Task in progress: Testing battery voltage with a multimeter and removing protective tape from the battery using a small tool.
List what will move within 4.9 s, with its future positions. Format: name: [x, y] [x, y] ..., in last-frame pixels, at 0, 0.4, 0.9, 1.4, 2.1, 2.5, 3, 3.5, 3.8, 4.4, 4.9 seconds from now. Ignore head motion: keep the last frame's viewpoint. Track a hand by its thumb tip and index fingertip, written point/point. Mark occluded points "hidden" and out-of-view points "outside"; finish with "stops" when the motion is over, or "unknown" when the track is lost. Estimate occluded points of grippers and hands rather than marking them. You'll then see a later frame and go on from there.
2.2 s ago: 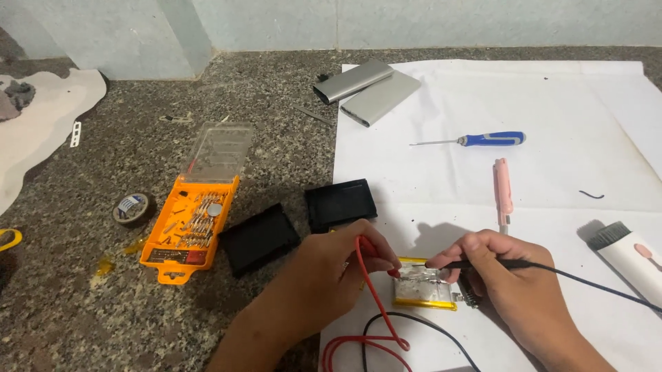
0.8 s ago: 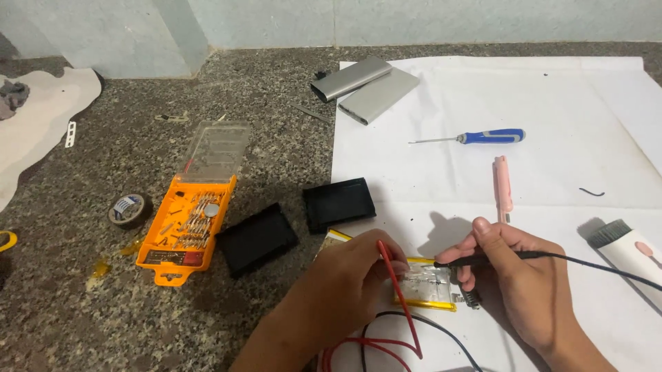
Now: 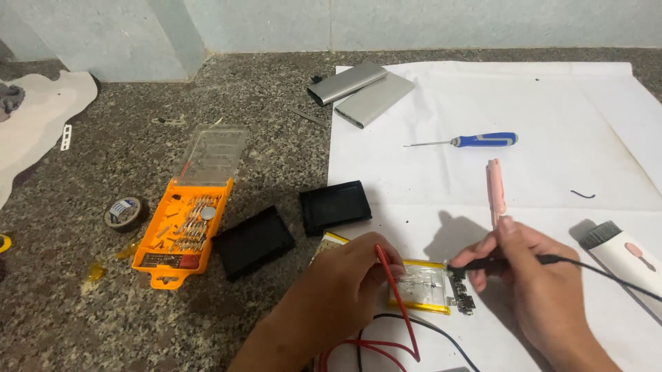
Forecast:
black multimeter probe: [503, 262] [491, 261] [496, 255] [490, 261] [489, 258] [497, 255] [481, 270] [507, 258] [487, 272] [503, 262] [520, 268]
right hand: [501, 219]/[481, 254] [482, 219]/[464, 255] [493, 213]/[476, 249] [479, 220]/[463, 260] [488, 215]/[476, 253] [499, 211]/[488, 248] [475, 226]/[463, 266] [510, 212]/[496, 252] [481, 228]/[466, 267] [498, 214]/[488, 258] [517, 219]/[504, 260]

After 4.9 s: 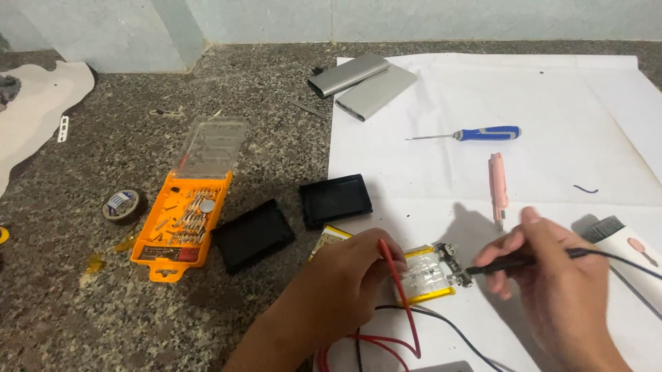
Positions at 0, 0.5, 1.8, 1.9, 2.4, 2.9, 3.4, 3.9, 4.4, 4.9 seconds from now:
red multimeter probe: [387, 252] [387, 252] [389, 254] [389, 254] [389, 249] [392, 255] [343, 215] [376, 243] [375, 236] [365, 228]
black multimeter probe: [522, 261] [484, 272] [487, 265] [484, 265] [489, 261] [505, 253] [475, 253] [472, 256] [489, 247] [499, 249]
yellow-edged battery with circuit board: [425, 274] [423, 274] [421, 265] [422, 265] [419, 265] [422, 266] [408, 268] [410, 265] [423, 273] [414, 279]
left hand: [392, 264]/[395, 266] [392, 264]/[393, 266] [392, 268]/[400, 267] [392, 267]/[399, 267] [392, 264]/[397, 266] [394, 268]/[399, 272] [354, 222]/[354, 243] [413, 287]/[374, 252] [410, 289]/[379, 263] [404, 282]/[372, 263]
right hand: [521, 212]/[506, 253] [478, 225]/[465, 265] [485, 219]/[476, 263] [483, 219]/[475, 262] [491, 213]/[471, 252] [517, 208]/[491, 247] [435, 261]/[435, 252] [429, 278]/[433, 262] [451, 253]/[464, 259] [455, 259]/[483, 264]

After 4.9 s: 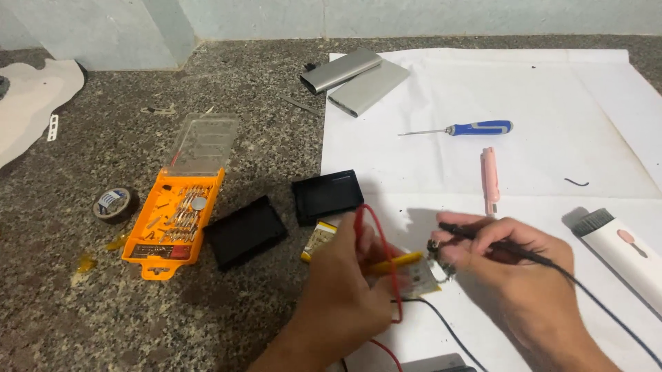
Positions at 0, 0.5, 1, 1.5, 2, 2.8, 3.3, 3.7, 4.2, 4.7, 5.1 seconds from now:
red multimeter probe: [359, 224] [334, 215] [328, 209] [311, 198] [367, 212] [277, 207] [264, 225] stops
black multimeter probe: [490, 243] [477, 273] [483, 273] [493, 257] [538, 229] [469, 281] stops
yellow-edged battery with circuit board: [408, 274] [413, 256] [412, 261] [424, 243] [427, 243] [427, 243] [435, 243] [425, 248] [419, 241] stops
pink craft knife: [490, 180] [490, 180] [490, 180] [490, 180] [490, 180] [490, 180] [485, 176] [469, 194] [506, 239] [502, 254] [498, 263]
left hand: [398, 277]/[365, 259] [415, 258]/[389, 234] [406, 254]/[359, 231] [337, 202]/[319, 204] [344, 243]/[369, 205] [261, 220]/[291, 177] [447, 278]/[425, 213] [428, 284]/[411, 219] [434, 271]/[401, 209] [434, 271]/[403, 211] [434, 273]/[410, 220]
right hand: [448, 253]/[475, 258] [431, 251]/[421, 256] [427, 254]/[421, 268] [440, 243]/[449, 225] [562, 235]/[525, 208] [518, 212]/[511, 201] [490, 211]/[482, 194] [488, 216]/[487, 193] [465, 237]/[473, 239] [459, 251]/[463, 257] [457, 265]/[458, 269]

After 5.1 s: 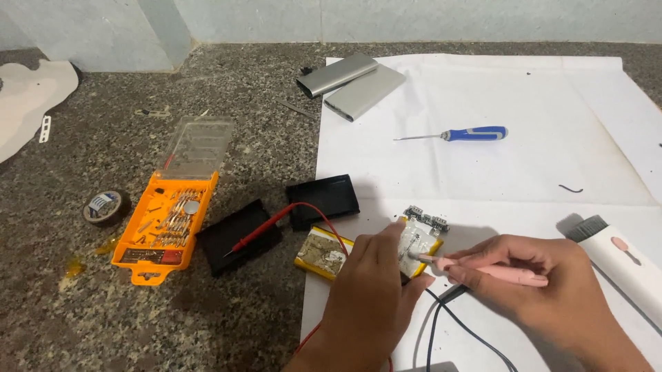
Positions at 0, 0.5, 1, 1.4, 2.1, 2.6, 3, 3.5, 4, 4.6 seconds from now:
pink craft knife: [493, 272] [475, 263] [454, 269] [456, 269] [458, 262] [463, 261] [467, 250] [460, 263] stops
left hand: [429, 280]/[405, 227] [430, 282]/[421, 249] [428, 279]/[415, 251] [425, 278]/[408, 237] [424, 278]/[404, 240] [424, 277]/[399, 232] [425, 278]/[400, 229] [431, 281]/[400, 223] stops
right hand: [452, 273]/[453, 277] [454, 269]/[441, 256] [440, 274]/[425, 265] [441, 270]/[435, 272] [446, 260]/[432, 257] [452, 257]/[437, 253] [456, 252]/[443, 238] [450, 264]/[445, 269] [447, 264]/[435, 270] [448, 269]/[435, 259]

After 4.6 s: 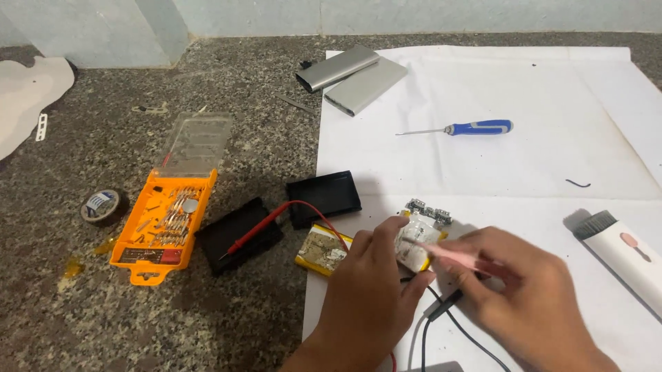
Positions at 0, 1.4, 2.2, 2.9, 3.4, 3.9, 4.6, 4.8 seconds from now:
pink craft knife: [471, 261] [478, 271] [485, 274] [489, 274] [483, 265] [479, 265] [488, 273] [496, 278]
left hand: [430, 277]/[405, 218] [431, 253]/[433, 254] [429, 255]/[434, 254] [423, 252]/[429, 256] [431, 253]/[427, 254] [438, 255]/[426, 258] [426, 250]/[423, 256] [427, 251]/[425, 261]
right hand: [453, 267]/[440, 256] [452, 273]/[460, 287] [456, 274]/[469, 294] [461, 276]/[472, 287] [459, 263]/[479, 285] [454, 258]/[478, 285] [457, 272]/[469, 286] [456, 281]/[467, 289]

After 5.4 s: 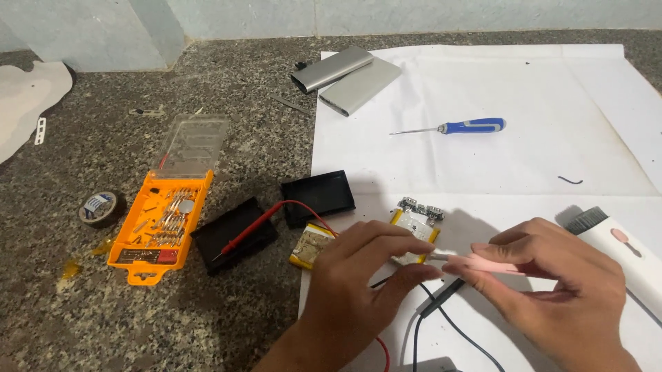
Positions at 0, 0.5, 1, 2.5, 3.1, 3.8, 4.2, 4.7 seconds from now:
pink craft knife: [486, 266] [481, 266] [481, 262] [474, 267] [467, 270] stops
right hand: [453, 266]/[481, 264] [452, 267]/[487, 265] [453, 259]/[493, 267] [442, 267]/[474, 266] [439, 269]/[463, 272] [439, 273]/[456, 271] stops

